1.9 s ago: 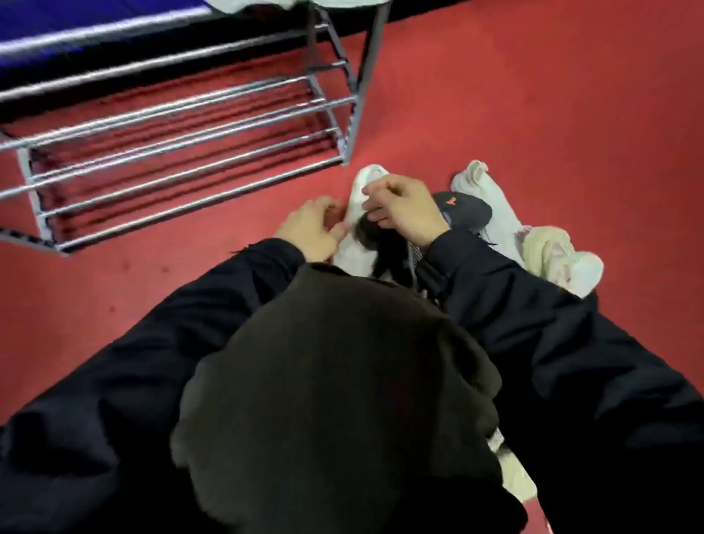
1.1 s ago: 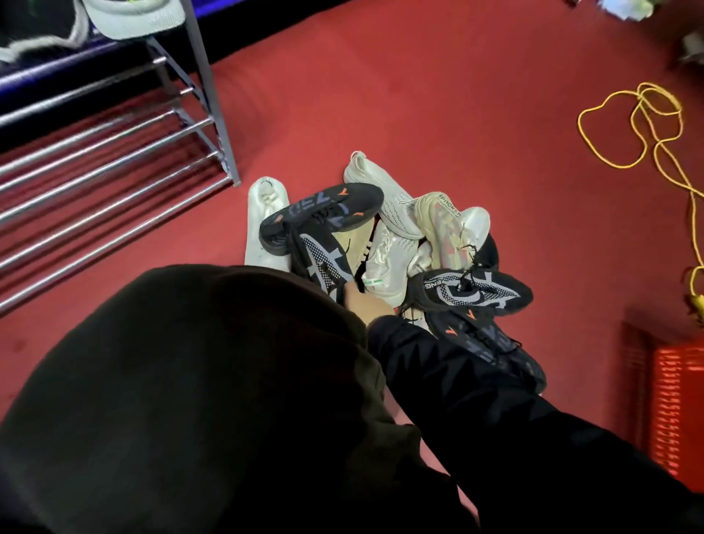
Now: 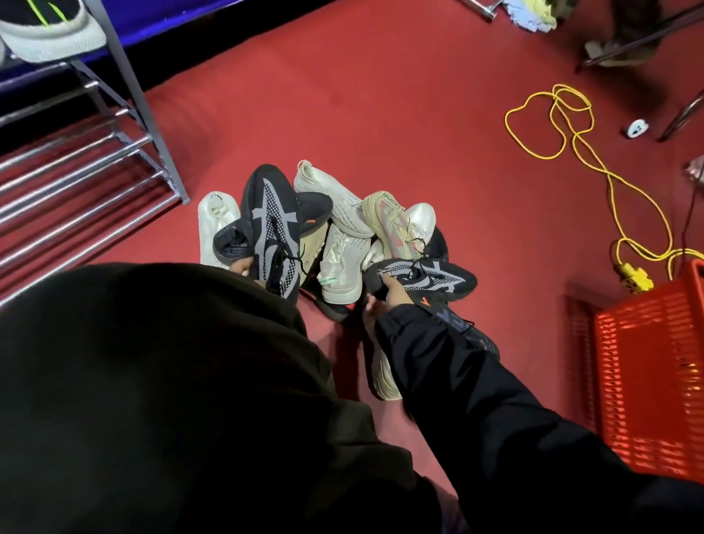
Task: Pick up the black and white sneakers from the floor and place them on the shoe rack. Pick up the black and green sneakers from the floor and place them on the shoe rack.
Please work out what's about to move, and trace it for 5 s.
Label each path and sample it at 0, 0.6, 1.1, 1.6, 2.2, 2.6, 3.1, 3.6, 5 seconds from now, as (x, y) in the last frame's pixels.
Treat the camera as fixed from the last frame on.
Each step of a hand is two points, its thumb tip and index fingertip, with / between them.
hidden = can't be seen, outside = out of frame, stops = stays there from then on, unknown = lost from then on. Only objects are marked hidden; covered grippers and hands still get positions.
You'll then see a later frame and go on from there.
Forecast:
black and white patterned sneaker: (237, 190) (132, 100) hidden hidden hidden outside outside outside outside
black and white patterned sneaker: (387, 225) (320, 114) outside outside outside outside outside stops

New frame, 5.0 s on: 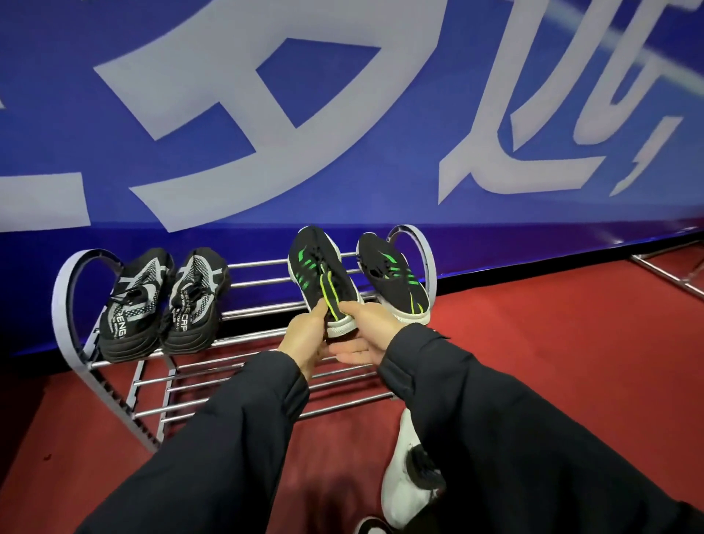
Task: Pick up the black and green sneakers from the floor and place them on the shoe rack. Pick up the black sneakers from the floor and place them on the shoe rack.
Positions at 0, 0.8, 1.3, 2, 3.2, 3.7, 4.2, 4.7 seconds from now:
black sneaker with green stripes: (323, 277) (346, 280) stops
black sneaker with orange marks: (463, 468) (463, 468) (463, 468) (469, 460) outside (565, 401) (260, 235) (174, 247)
black sneaker with orange marks: hidden hidden hidden hidden outside (636, 465) (399, 266) (264, 281)
left hand: (328, 297)/(345, 311) (357, 341)/(358, 303) (380, 355)/(387, 362) (412, 463)/(415, 465) outside/(493, 527) (485, 397)/(471, 374) (248, 274)/(244, 256) (181, 285)/(181, 270)
right hand: (336, 303)/(335, 313) (372, 308)/(368, 334) (404, 308)/(400, 348) (444, 469)/(436, 480) outside (656, 472)/(669, 483) (413, 250)/(407, 271) (271, 277)/(280, 287)

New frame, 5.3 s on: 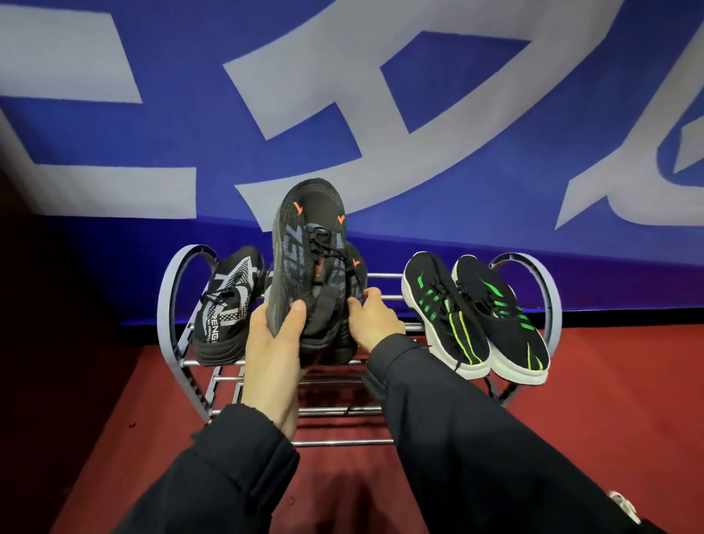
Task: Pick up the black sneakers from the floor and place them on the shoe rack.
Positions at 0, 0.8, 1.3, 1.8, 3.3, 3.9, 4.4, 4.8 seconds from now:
black sneaker with orange marks: (309, 268) (406, 298) (396, 308) (406, 285) (336, 301) stops
black sneaker with orange marks: (352, 288) (340, 292) (339, 293) (339, 295) (377, 291) (381, 291) (385, 283) (379, 293)
left hand: (302, 300)/(299, 289) (371, 311)/(352, 307) (373, 330)/(354, 316) (335, 366)/(339, 329) (369, 366)/(340, 321) (368, 353)/(337, 315) stops
right hand: (350, 299)/(360, 300) (412, 305)/(405, 322) (410, 320)/(415, 313) (432, 297)/(433, 280) (375, 334)/(386, 319) (393, 349)/(400, 325) (407, 349)/(404, 323) (389, 363)/(395, 332)

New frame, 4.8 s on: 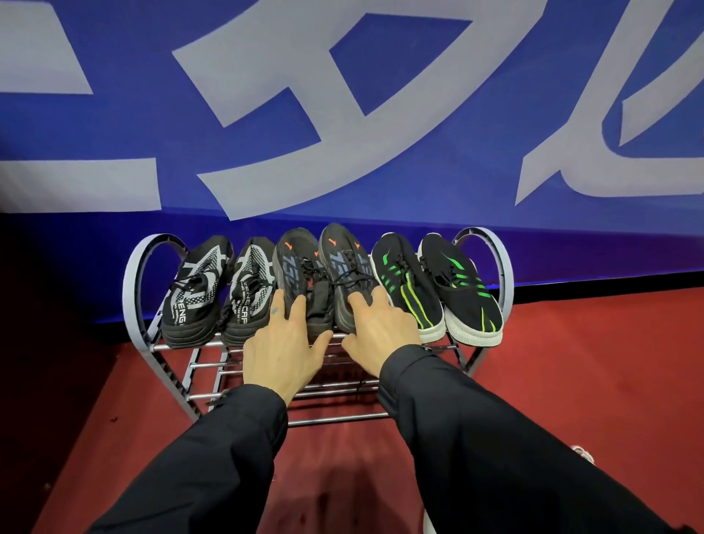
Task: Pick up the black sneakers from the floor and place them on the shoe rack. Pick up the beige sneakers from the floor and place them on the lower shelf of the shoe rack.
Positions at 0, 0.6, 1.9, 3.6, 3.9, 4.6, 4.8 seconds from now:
beige sneaker with pink and grey panels: hidden hidden outside outside outside (409, 452) (308, 427)
beige sneaker with pink and grey panels: hidden hidden hidden outside outside (499, 469) (400, 435)
left hand: (329, 328)/(298, 295) (302, 298)/(295, 285) (449, 508)/(451, 503) outside outside (392, 468)/(396, 457) (320, 448)/(313, 421)
right hand: (353, 335)/(358, 306) (355, 309)/(353, 300) outside outside outside (516, 474)/(504, 484) (414, 438)/(407, 432)

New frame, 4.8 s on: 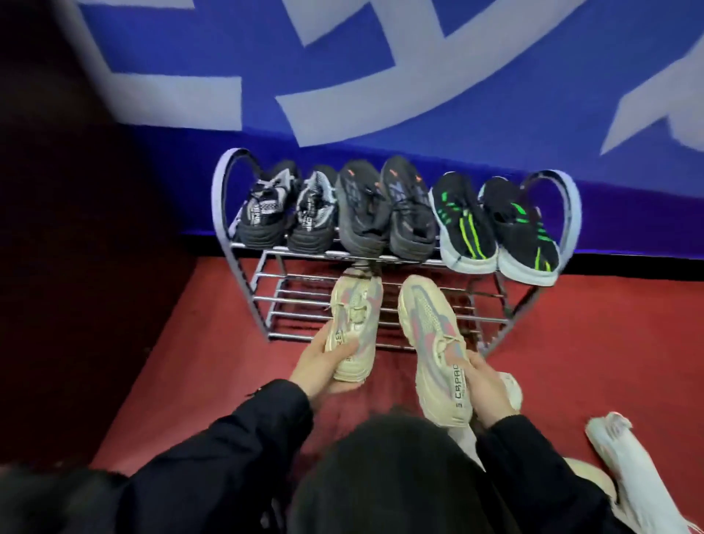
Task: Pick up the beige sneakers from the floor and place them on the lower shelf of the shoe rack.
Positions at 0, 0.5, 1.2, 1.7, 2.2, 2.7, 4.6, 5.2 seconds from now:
beige sneaker with pink and grey panels: (354, 322) (281, 275) (277, 273) stops
beige sneaker with pink and grey panels: (435, 349) (341, 311) (316, 282) (306, 283) (311, 278) stops
beige sneaker with lime streak: (592, 478) (592, 478) (592, 478) (592, 478) (592, 478) (565, 504) outside (596, 419)
left hand: (362, 345)/(357, 326) (274, 268)/(274, 274) (278, 286)/(275, 293) (283, 295)/(276, 297) (371, 351)/(378, 326) (525, 482)/(540, 462) outside (541, 446)/(533, 442)
right hand: (447, 357)/(441, 352) (359, 322)/(346, 309) (317, 285)/(322, 289) (314, 278)/(323, 290) (363, 342)/(360, 340) (534, 497)/(529, 506) outside outside

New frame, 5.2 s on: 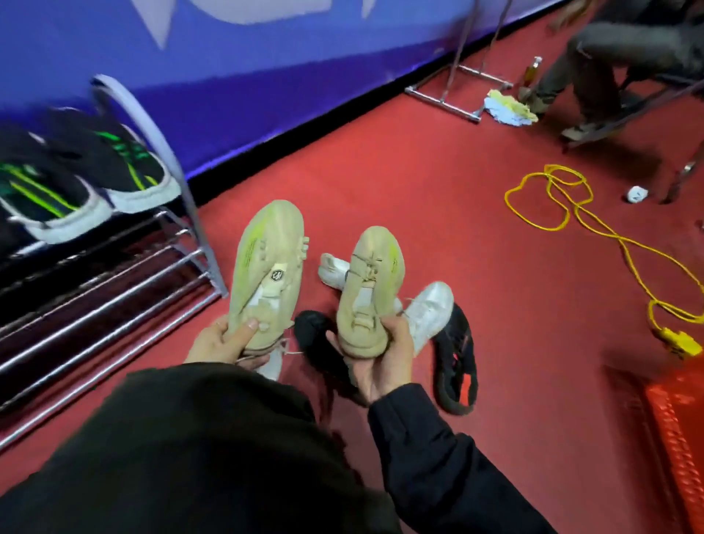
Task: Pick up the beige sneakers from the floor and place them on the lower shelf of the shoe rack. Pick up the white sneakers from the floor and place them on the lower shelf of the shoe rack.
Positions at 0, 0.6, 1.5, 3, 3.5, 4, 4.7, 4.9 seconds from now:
beige sneaker with lime streak: (267, 275) outside outside outside outside outside hidden hidden
beige sneaker with lime streak: (370, 291) (148, 317) (72, 300) (39, 303) stops
white sneaker: (271, 361) (271, 361) (271, 361) (271, 361) (249, 336) (243, 315) (245, 304) (261, 305)
left hand: (259, 324)/(259, 325) (32, 381)/(23, 364) outside (213, 371)/(215, 335) (206, 402)/(201, 367) (189, 378)/(184, 339) (221, 310)/(221, 330) (237, 306)/(229, 330)
right hand: (378, 316)/(365, 299) (173, 320)/(159, 315) (69, 283)/(73, 288) (244, 354)/(247, 360) (252, 381)/(271, 390) (279, 329)/(284, 327) (374, 299)/(375, 304) (369, 361)/(386, 358)

